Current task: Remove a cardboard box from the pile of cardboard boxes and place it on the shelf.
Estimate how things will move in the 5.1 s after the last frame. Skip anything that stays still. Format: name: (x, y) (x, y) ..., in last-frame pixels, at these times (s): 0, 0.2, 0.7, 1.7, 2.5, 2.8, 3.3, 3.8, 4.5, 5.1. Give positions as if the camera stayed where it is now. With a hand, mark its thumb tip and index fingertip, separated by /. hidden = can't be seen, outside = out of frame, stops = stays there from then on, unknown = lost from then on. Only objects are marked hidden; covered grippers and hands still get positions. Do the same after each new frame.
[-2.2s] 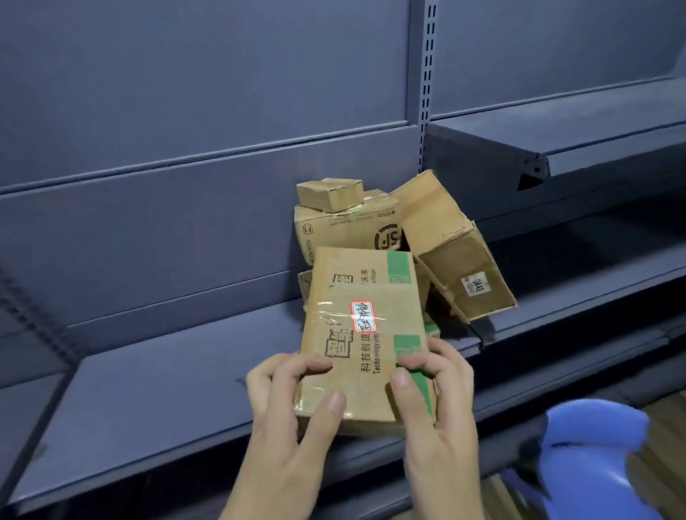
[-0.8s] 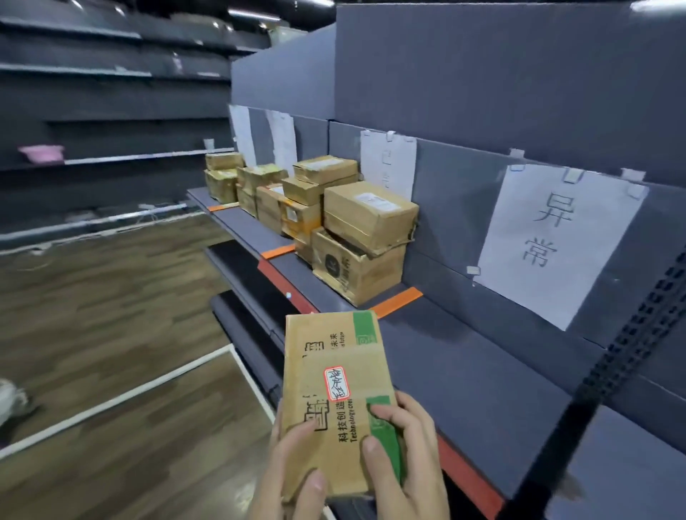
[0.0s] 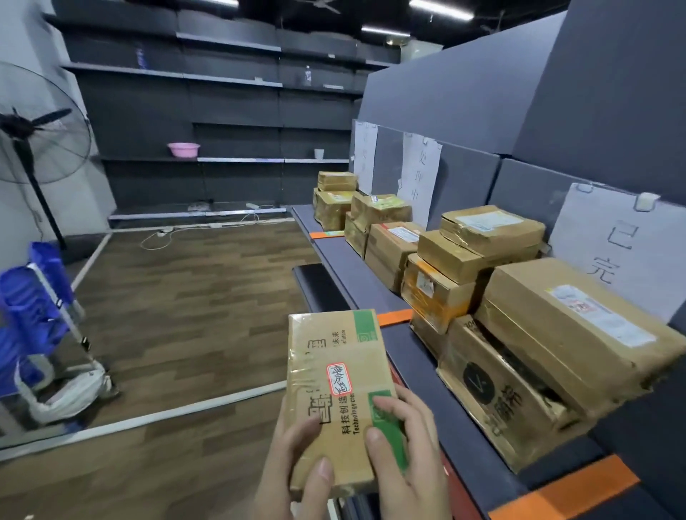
flat cardboard box with green patches: (341, 397) (287, 294) (273, 215) (316, 172) (324, 166) (326, 165) (322, 161) (317, 160) hidden hidden
left hand: (338, 479)/(334, 431) (287, 354)/(285, 321) (273, 244)/(269, 227) (310, 185)/(314, 180) (319, 176)/(325, 175) (319, 179)/(326, 175) (317, 175)/(324, 172) (340, 166)/(353, 161) (367, 272)/(414, 272) unknown
right hand: (370, 443)/(372, 402) (311, 328)/(315, 306) (288, 234)/(291, 228) (322, 189)/(325, 187) (335, 185)/(341, 184) (338, 184)/(345, 184) (338, 180)/(345, 182) (340, 171)/(357, 175) (327, 306)/(328, 352) unknown

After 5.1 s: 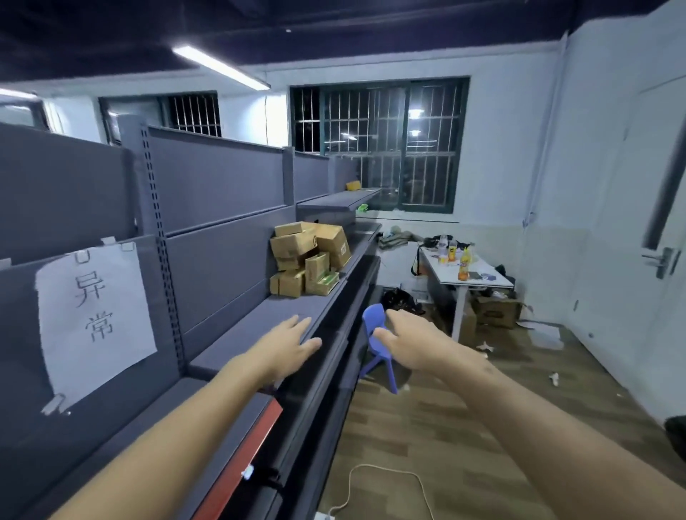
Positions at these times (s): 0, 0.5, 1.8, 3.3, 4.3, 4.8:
small cardboard box with red-bordered sticker: (288, 228) (288, 228) (292, 225) (336, 259) (325, 270) (326, 350)
left hand: (319, 337)/(308, 314) (365, 261)/(351, 254) (298, 218)/(291, 217) (340, 254)/(335, 246) (337, 270)/(335, 269) (343, 324)/(337, 310)
right hand: (375, 328)/(388, 336) (402, 251)/(404, 251) (300, 215)/(295, 213) (342, 257)/(337, 248) (338, 270)/(337, 265) unknown

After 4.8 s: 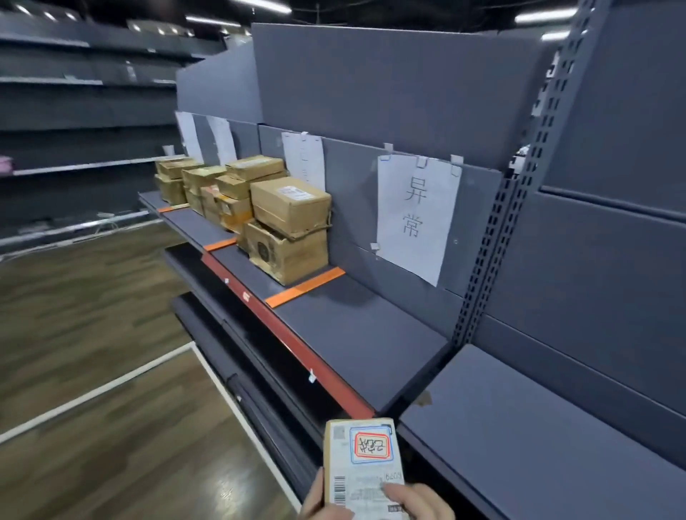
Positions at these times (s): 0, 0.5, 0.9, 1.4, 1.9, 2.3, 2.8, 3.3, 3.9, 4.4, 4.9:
small cardboard box with red-bordered sticker: (362, 472) (229, 367) (201, 291) (209, 211) (214, 155) (239, 150) (243, 149) (237, 149) stops
left hand: outside (214, 383)/(185, 338) (197, 306)/(198, 301) unknown

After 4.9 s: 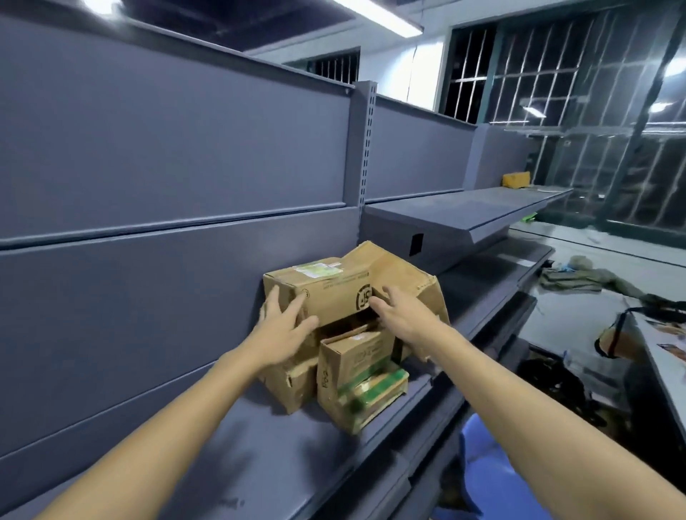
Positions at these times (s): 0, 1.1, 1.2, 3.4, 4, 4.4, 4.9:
SF logo cardboard box: (318, 292) (300, 276) (292, 285) hidden hidden hidden hidden
left hand: (315, 314)/(303, 289) (268, 255)/(271, 257) (251, 265)/(256, 265) unknown
right hand: (371, 296)/(381, 288) (333, 240)/(330, 244) (323, 248)/(320, 248) unknown

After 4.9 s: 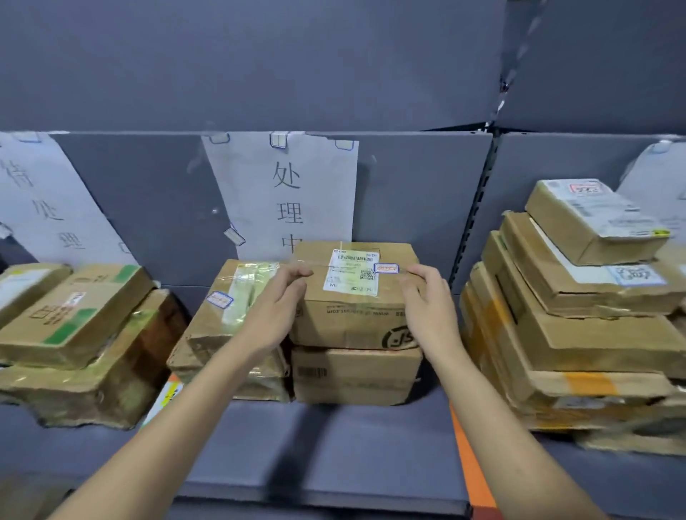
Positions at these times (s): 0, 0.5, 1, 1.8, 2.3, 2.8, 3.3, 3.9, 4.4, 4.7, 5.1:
SF logo cardboard box: (354, 293) (349, 294) (340, 297) stops
left hand: (301, 280)/(315, 273) (307, 269)/(309, 258) (457, 306)/(432, 246) unknown
right hand: (408, 275)/(406, 262) (402, 270)/(408, 268) (509, 319)/(562, 265) unknown

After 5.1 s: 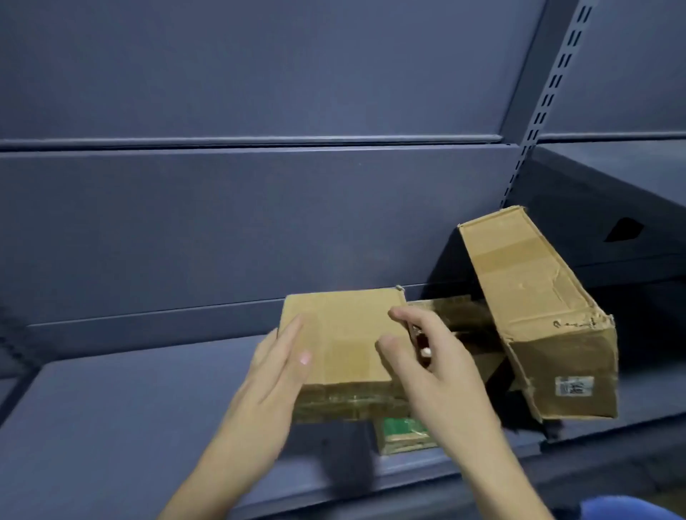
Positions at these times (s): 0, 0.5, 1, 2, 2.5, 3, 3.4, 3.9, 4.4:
taped cardboard box with blue-bordered sticker: (346, 352) (315, 452) (324, 432) (338, 430) outside outside hidden outside outside
left hand: (312, 342)/(314, 307) (267, 449)/(274, 402) (272, 474)/(237, 379) (315, 479)/(309, 475) outside unknown
right hand: (382, 336)/(384, 310) (346, 463)/(345, 407) (360, 463)/(381, 365) (368, 465)/(365, 428) outside unknown

